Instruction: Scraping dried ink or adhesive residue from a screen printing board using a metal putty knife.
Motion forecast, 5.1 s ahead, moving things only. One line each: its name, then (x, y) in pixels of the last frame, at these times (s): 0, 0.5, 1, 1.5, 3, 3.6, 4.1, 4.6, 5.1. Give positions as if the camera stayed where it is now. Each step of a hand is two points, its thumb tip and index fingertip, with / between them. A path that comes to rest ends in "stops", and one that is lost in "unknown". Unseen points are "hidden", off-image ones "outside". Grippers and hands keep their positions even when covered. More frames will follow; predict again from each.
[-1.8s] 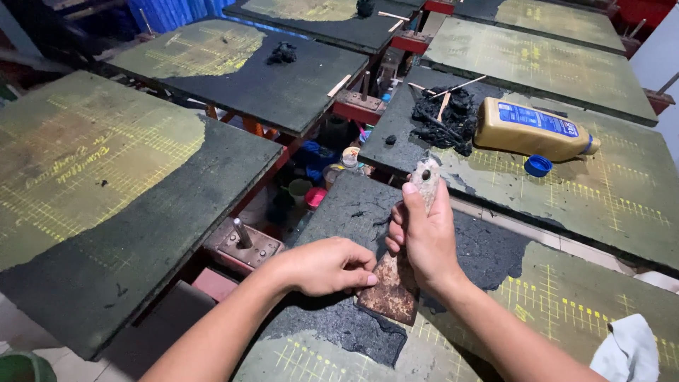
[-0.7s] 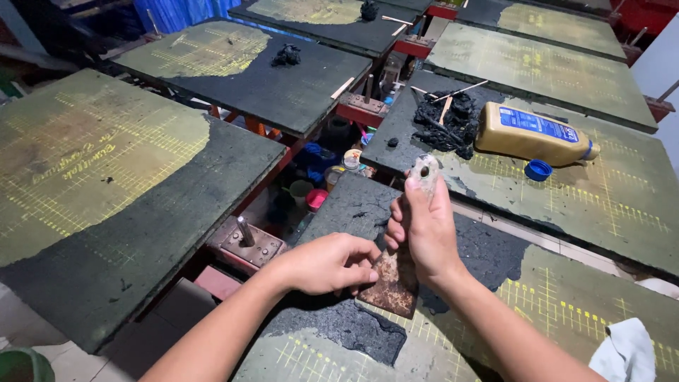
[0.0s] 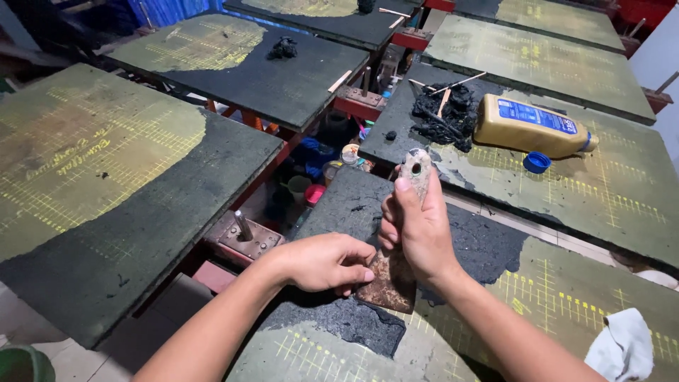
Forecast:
rusty metal putty knife: (396, 255) (394, 249) (395, 253) (401, 256) (420, 255) (418, 260) (418, 264) (414, 261) (418, 254)
left hand: (369, 275)/(366, 283) (368, 266)/(365, 270) (369, 270)/(366, 275) (369, 272)/(365, 279) (386, 277)/(389, 279) (382, 282)/(382, 284) (383, 283)/(378, 287) (384, 281)/(378, 288) (387, 276)/(381, 279)
right hand: (402, 181)/(399, 173) (408, 170)/(402, 169) (408, 174)/(403, 172) (412, 182)/(411, 182) (420, 189)/(422, 192) (413, 189)/(416, 198) (412, 199)/(416, 206) (418, 183)/(416, 193) (420, 181)/(421, 189)

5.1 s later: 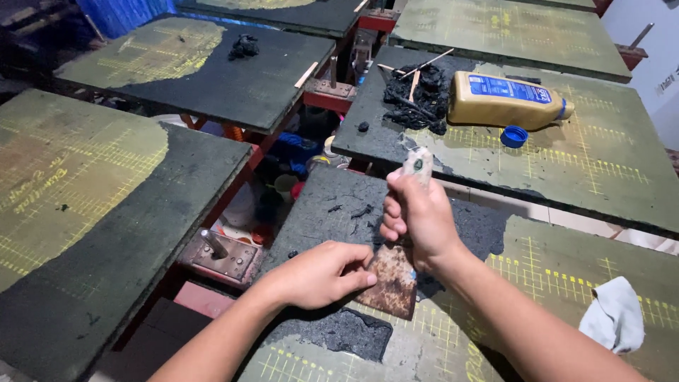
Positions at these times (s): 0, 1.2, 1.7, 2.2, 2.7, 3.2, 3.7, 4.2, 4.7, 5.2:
rusty metal putty knife: (396, 250) (394, 249) (378, 258) (374, 260) (399, 238) (384, 264) (379, 263) (378, 261) (463, 223) (451, 239)
left hand: (368, 276)/(363, 279) (367, 273)/(356, 284) (352, 284)/(341, 289) (350, 285)/(339, 291) (365, 271)/(368, 270) (358, 290)/(361, 298) (355, 286)/(356, 296) (354, 282)/(352, 292) (364, 290)/(368, 269) (392, 367)/(397, 326)
right hand: (389, 174)/(392, 182) (390, 165)/(395, 184) (368, 185)/(371, 197) (361, 191)/(366, 199) (399, 158)/(406, 171) (369, 200)/(374, 208) (361, 200)/(366, 203) (363, 185)/(373, 194) (497, 125)/(467, 146) (460, 158)/(447, 135)

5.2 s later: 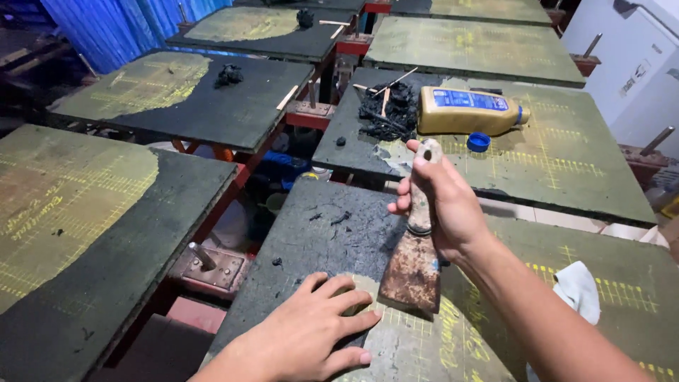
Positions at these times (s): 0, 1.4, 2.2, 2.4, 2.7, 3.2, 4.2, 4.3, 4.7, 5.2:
rusty metal putty knife: (418, 236) (419, 274) (415, 272) (439, 260) (429, 272) (415, 282) (419, 268) (420, 274) (418, 285) (424, 287)
left hand: (369, 357)/(374, 321) (367, 379)/(369, 342) (347, 318)/(365, 302) (355, 353)/(380, 321) (348, 358)/(364, 329) (340, 359)/(360, 332) (353, 359)/(360, 320) (353, 360)/(360, 327) (348, 350)/(356, 323) (346, 347)/(354, 324)
right hand: (418, 161)/(408, 143) (467, 195)/(455, 219) (465, 186)/(447, 215) (498, 173)/(478, 199) (468, 191)/(463, 212) (457, 208)/(453, 226) (452, 186)/(448, 206) (447, 192)/(446, 212) (444, 202)/(444, 222) (445, 204)/(445, 224)

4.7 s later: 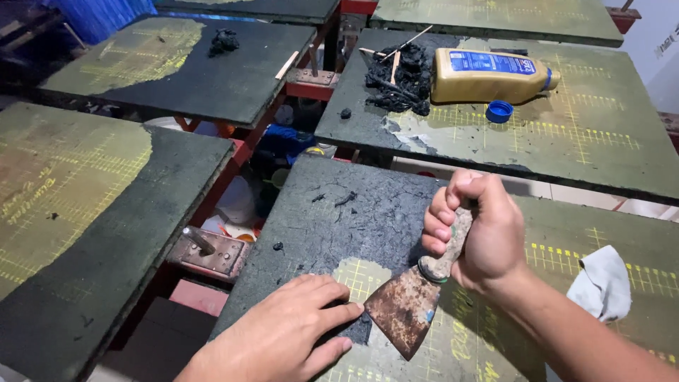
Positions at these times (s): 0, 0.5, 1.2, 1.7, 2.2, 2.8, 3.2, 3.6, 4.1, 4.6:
rusty metal putty knife: (429, 275) (436, 279) (429, 271) (423, 275) (438, 249) (410, 255) (405, 263) (393, 236) (389, 244) (392, 239)
left hand: (352, 343)/(361, 312) (351, 339)/(360, 313) (342, 298)/(352, 274) (378, 292)/(377, 291) (376, 269)/(389, 272) (367, 280)/(368, 283) (366, 288)/(357, 292) (354, 268)/(351, 273) (350, 278)/(340, 285) (352, 274)/(345, 285)
right hand: (460, 183)/(460, 206) (462, 187)/(462, 209) (458, 183)/(460, 204) (449, 192)/(451, 210) (491, 150)/(485, 176) (431, 159)/(429, 185) (430, 168)/(426, 191) (404, 140)/(399, 163) (401, 154)/(401, 176) (411, 137)/(402, 162)

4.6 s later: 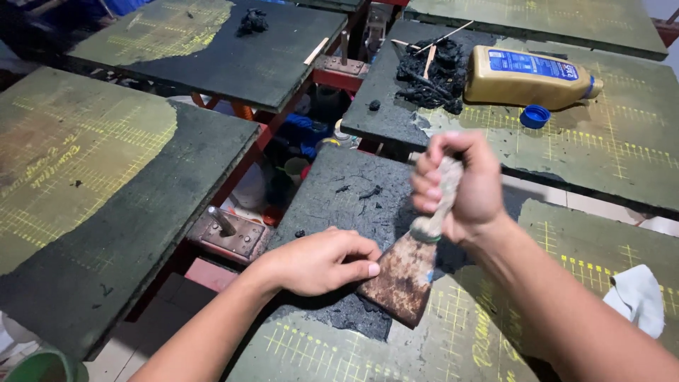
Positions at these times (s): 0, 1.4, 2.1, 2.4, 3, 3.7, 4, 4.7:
rusty metal putty knife: (421, 238) (435, 229) (426, 236) (418, 237) (415, 247) (400, 228) (393, 241) (397, 240)
left hand: (376, 270)/(367, 280) (383, 253)/(378, 268) (378, 345)/(387, 319) (375, 348)/(382, 321) (378, 319)/(373, 311) (360, 259)/(362, 254) (357, 273)/(351, 278) (357, 275)/(353, 285)
right hand: (451, 134)/(439, 160) (495, 111)/(452, 157) (434, 136)/(417, 145) (430, 145)/(429, 156) (426, 159)/(431, 168) (405, 126)/(414, 149) (391, 150)/(402, 163) (398, 141)/(406, 163)

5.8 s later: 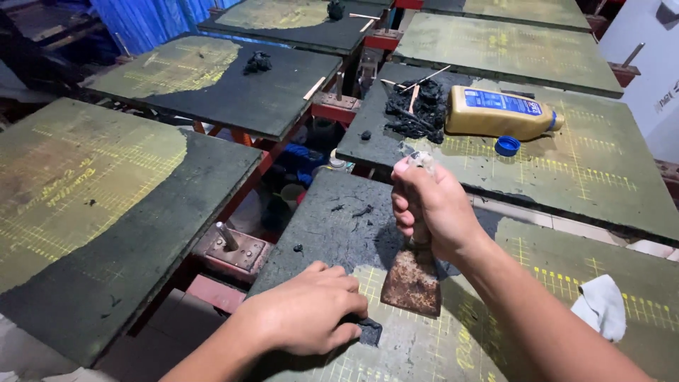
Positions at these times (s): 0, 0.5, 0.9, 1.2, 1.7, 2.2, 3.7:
left hand: (361, 335)/(357, 321) (367, 318)/(362, 319) (361, 324)/(361, 325) (359, 323)/(361, 324) (360, 325)/(349, 324) (359, 321)/(352, 318) (368, 334)/(362, 329)
right hand: (393, 166)/(406, 192) (400, 170)/(403, 184) (412, 177)/(420, 185) (416, 185)/(425, 193) (419, 186)/(427, 195) (422, 186)/(426, 194) (427, 185)/(427, 197)

